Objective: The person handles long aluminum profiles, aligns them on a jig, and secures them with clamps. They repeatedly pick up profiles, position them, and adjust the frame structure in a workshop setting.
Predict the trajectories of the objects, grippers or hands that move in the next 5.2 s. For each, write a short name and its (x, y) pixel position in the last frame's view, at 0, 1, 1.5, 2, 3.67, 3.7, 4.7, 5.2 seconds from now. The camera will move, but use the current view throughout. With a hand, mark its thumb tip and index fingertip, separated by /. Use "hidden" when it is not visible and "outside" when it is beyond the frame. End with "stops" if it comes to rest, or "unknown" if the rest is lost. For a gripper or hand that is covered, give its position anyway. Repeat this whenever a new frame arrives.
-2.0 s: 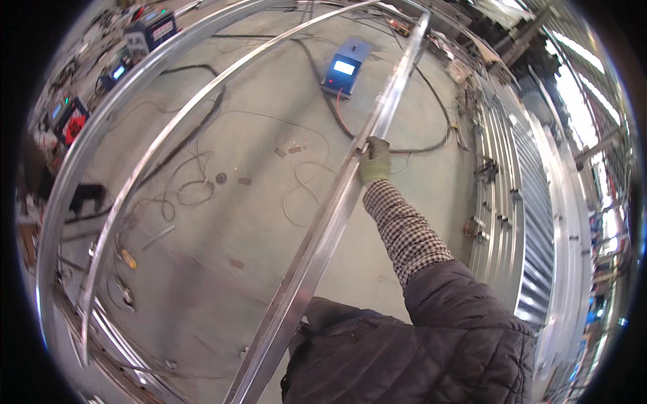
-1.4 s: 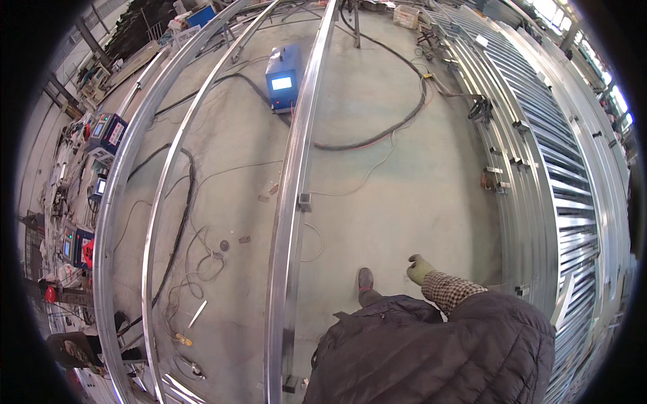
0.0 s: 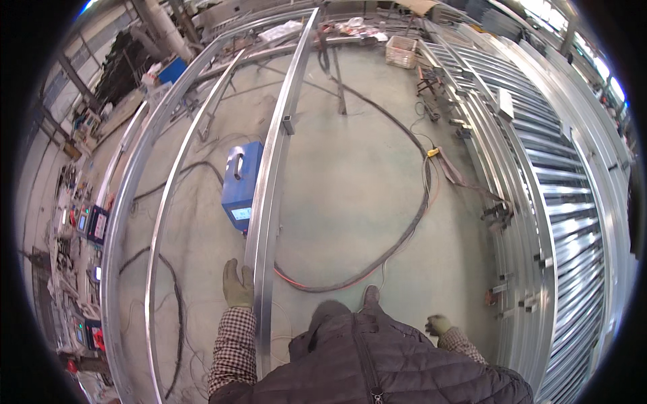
left hand: (245, 267)/(233, 259) (274, 200)/(259, 195) (263, 212)/(252, 214) (275, 155)/(271, 159) (317, 110)/(321, 117) (320, 109)/(324, 116) (339, 62)/(338, 67) (349, 55)/(348, 59)
right hand: (428, 318)/(426, 320) (375, 144)/(379, 148) (341, 127)/(345, 132) (334, 76)/(334, 77) (383, 105)/(385, 110) (385, 104)/(388, 109) (413, 90)/(414, 96) (409, 73)/(411, 79)

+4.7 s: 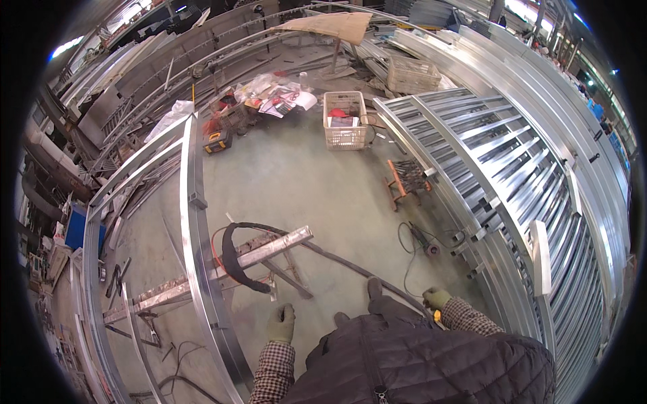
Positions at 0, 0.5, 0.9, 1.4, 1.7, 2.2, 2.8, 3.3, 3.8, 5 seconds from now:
left hand: (289, 306)/(290, 307) (301, 286)/(302, 289) (307, 263)/(308, 261) (332, 227)/(335, 224) (343, 190)/(345, 189) (335, 167)/(339, 170) (310, 153)/(317, 155) (297, 136)/(304, 136) (293, 114)/(298, 117) (255, 86)/(262, 89)
right hand: (423, 295)/(423, 297) (405, 243)/(407, 247) (339, 184)/(330, 183) (319, 192)/(308, 204) (318, 172)/(320, 189) (319, 121)/(307, 132) (400, 9)/(404, 5) (371, 3)/outside outside outside

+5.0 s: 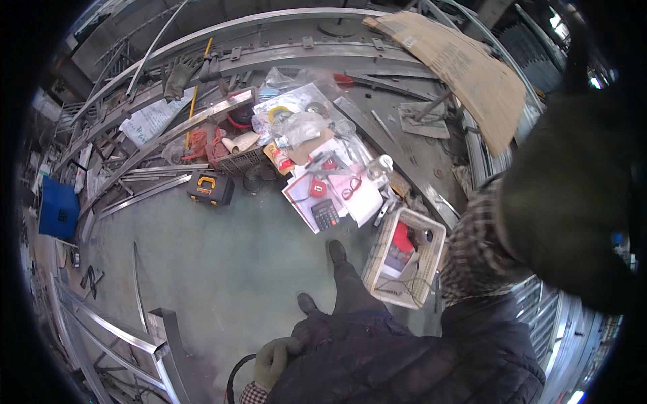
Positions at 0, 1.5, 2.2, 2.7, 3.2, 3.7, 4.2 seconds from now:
red-framed eyeglasses: hidden (314, 340) outside outside hidden hidden hidden
left hand: (280, 344)/(295, 349) (310, 349)/(300, 341) outside outside unknown
right hand: (569, 129)/(586, 95) (314, 338)/(314, 333) outside outside unknown

